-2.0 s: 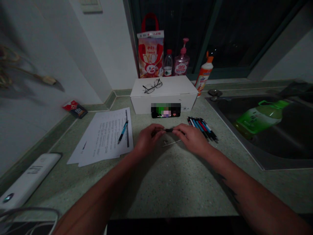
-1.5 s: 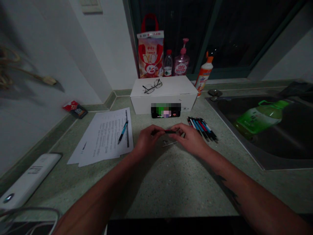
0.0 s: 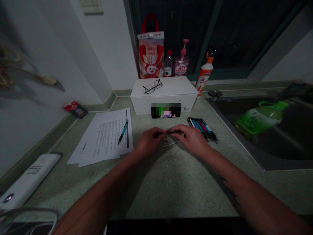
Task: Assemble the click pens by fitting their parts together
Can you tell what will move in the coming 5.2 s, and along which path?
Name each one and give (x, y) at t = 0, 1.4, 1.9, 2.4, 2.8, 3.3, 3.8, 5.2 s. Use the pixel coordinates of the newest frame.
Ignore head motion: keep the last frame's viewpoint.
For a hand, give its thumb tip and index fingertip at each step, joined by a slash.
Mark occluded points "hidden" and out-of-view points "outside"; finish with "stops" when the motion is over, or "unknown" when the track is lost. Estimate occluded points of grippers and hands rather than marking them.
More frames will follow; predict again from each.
black pen grip section: (171, 133) (169, 132) (171, 132) (174, 141) (176, 152) stops
left hand: (165, 135)/(165, 135) (165, 134)/(165, 134) (164, 134)/(165, 134) (167, 142)/(169, 142) (164, 142)/(166, 142) (159, 139)/(160, 141) (159, 140)/(160, 142) (160, 134)/(162, 136)
right hand: (173, 134)/(170, 133) (172, 134)/(170, 135) (171, 136)/(170, 133) (174, 133)/(174, 137) (175, 143)/(174, 144) (178, 140)/(178, 142) (178, 139)/(178, 142) (174, 135)/(173, 136)

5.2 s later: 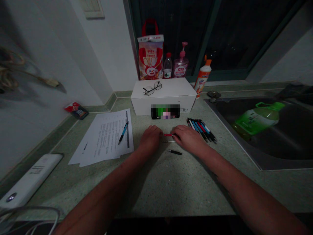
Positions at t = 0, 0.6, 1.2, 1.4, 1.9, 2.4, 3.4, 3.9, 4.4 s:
red pen barrel: (169, 135) (169, 135) (178, 127) (181, 123) (178, 124) (177, 125) (175, 126) (172, 133) (172, 132)
black pen grip section: (176, 152) (176, 152) (176, 152) (176, 152) (176, 152) (176, 152) (157, 126) (163, 133) (164, 132)
thin white ink refill: (169, 142) (169, 142) (173, 141) (173, 138) (167, 127) (171, 125) (168, 126) hidden hidden
left hand: (160, 135)/(161, 136) (161, 133)/(163, 133) (164, 141)/(165, 142) (160, 136)/(162, 138) (157, 129)/(159, 132) (170, 142)/(169, 137) (154, 128)/(157, 127) (161, 134)/(164, 135) (161, 133)/(162, 132)
right hand: (173, 136)/(173, 136) (173, 137)/(170, 136) (177, 132)/(175, 128) (179, 127)/(178, 124) (181, 127)/(175, 124) (181, 130)/(171, 125) (180, 130)/(170, 126) (175, 133)/(167, 133) (173, 133)/(167, 134)

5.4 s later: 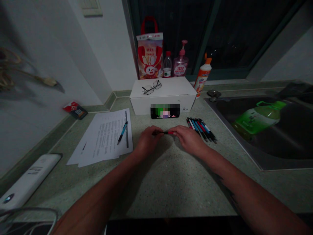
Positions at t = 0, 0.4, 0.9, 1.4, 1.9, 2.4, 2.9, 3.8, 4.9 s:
red pen barrel: (172, 133) (173, 131) (176, 126) (178, 125) (178, 125) (187, 123) hidden hidden (191, 126)
black pen grip section: (162, 133) (162, 131) (163, 131) (168, 136) (168, 137) (182, 135) hidden hidden hidden
blue pen barrel: (124, 129) (124, 129) (124, 129) (124, 129) (124, 129) (124, 129) (124, 129) (126, 124) (141, 123)
left hand: (161, 134)/(162, 133) (160, 134)/(162, 132) (162, 134)/(162, 134) (167, 140)/(166, 139) (168, 141)/(166, 140) (166, 138)/(165, 135) (152, 130)/(152, 125) (127, 124)/(123, 121) (138, 130)/(138, 126)
right hand: (173, 133)/(167, 133) (174, 130)/(173, 130) (180, 119)/(180, 115) (180, 120)/(179, 114) (180, 121)/(179, 112) (188, 116)/(187, 108) (185, 124)/(185, 119) (187, 125)/(188, 125) (177, 129)/(177, 124)

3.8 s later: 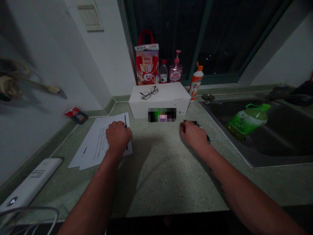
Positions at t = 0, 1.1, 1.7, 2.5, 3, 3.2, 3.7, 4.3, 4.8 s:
blue pen barrel: (126, 127) (140, 126) (165, 133) (163, 135) (164, 135) (164, 135) (164, 134) (169, 129) (169, 135)
black pen grip section: hidden hidden (157, 134) (159, 136) (160, 136) (160, 135) (159, 135) (151, 134) (149, 132)
left hand: (127, 127)/(122, 125) (137, 132)/(137, 129) (155, 132)/(157, 138) (158, 133)/(156, 141) (158, 134)/(158, 139) (157, 133)/(157, 139) (157, 131)/(156, 139) (155, 133)/(157, 133) (152, 131)/(153, 131)
right hand: (183, 127)/(184, 126) (174, 131)/(173, 126) (169, 135)/(166, 134) (166, 137)/(165, 137) (166, 135)/(165, 136) (166, 136)/(165, 137) (167, 136)/(164, 135) (173, 131)/(169, 130) (174, 137)/(170, 137)

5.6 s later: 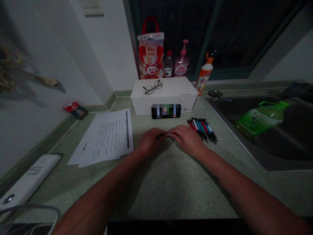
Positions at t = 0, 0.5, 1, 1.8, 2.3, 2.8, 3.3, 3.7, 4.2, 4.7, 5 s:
black pen grip section: (160, 136) (156, 133) (160, 138) (166, 137) (167, 133) (167, 132) (167, 133) (168, 143) (170, 137) (171, 134) (171, 133)
thin white ink refill: (167, 135) (171, 130) (173, 137) (170, 140) (168, 142) stops
left hand: (164, 136)/(166, 134) (160, 133)/(163, 133) (162, 140)/(163, 138) (166, 139)/(169, 132) (162, 133)/(163, 132) (162, 133)/(163, 132) (163, 133)/(164, 133) (154, 135)/(156, 134) (161, 134)/(162, 134) (165, 136)/(165, 135) (164, 136)/(165, 135)
right hand: (171, 134)/(170, 135) (180, 129)/(178, 131) (182, 135)/(180, 137) (171, 137)/(168, 137) (173, 132)/(173, 138) (171, 132)/(172, 137) (171, 133)/(170, 136) (171, 145)/(167, 143) (171, 141)/(169, 139) (171, 136)/(170, 136) (171, 136)/(170, 135)

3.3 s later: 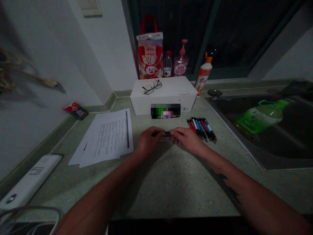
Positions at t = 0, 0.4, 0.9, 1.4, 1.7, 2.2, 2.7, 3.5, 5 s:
black pen grip section: (167, 133) (168, 143) (169, 136) (170, 134) (171, 133) (167, 133) (168, 133) (174, 143) (174, 148)
left hand: (163, 133)/(164, 133) (154, 135)/(156, 134) (160, 134)/(162, 134) (164, 135)/(164, 135) (164, 135)/(164, 135) (164, 135)/(165, 134) (164, 134)/(165, 133) (167, 143)/(168, 142) (162, 139)/(163, 141)
right hand: (170, 133)/(169, 136) (170, 144)/(167, 143) (171, 140)/(169, 138) (171, 135)/(169, 135) (170, 135)/(170, 135) (170, 134)/(170, 136) (170, 134)/(170, 135) (173, 134)/(173, 137) (174, 138)/(174, 141)

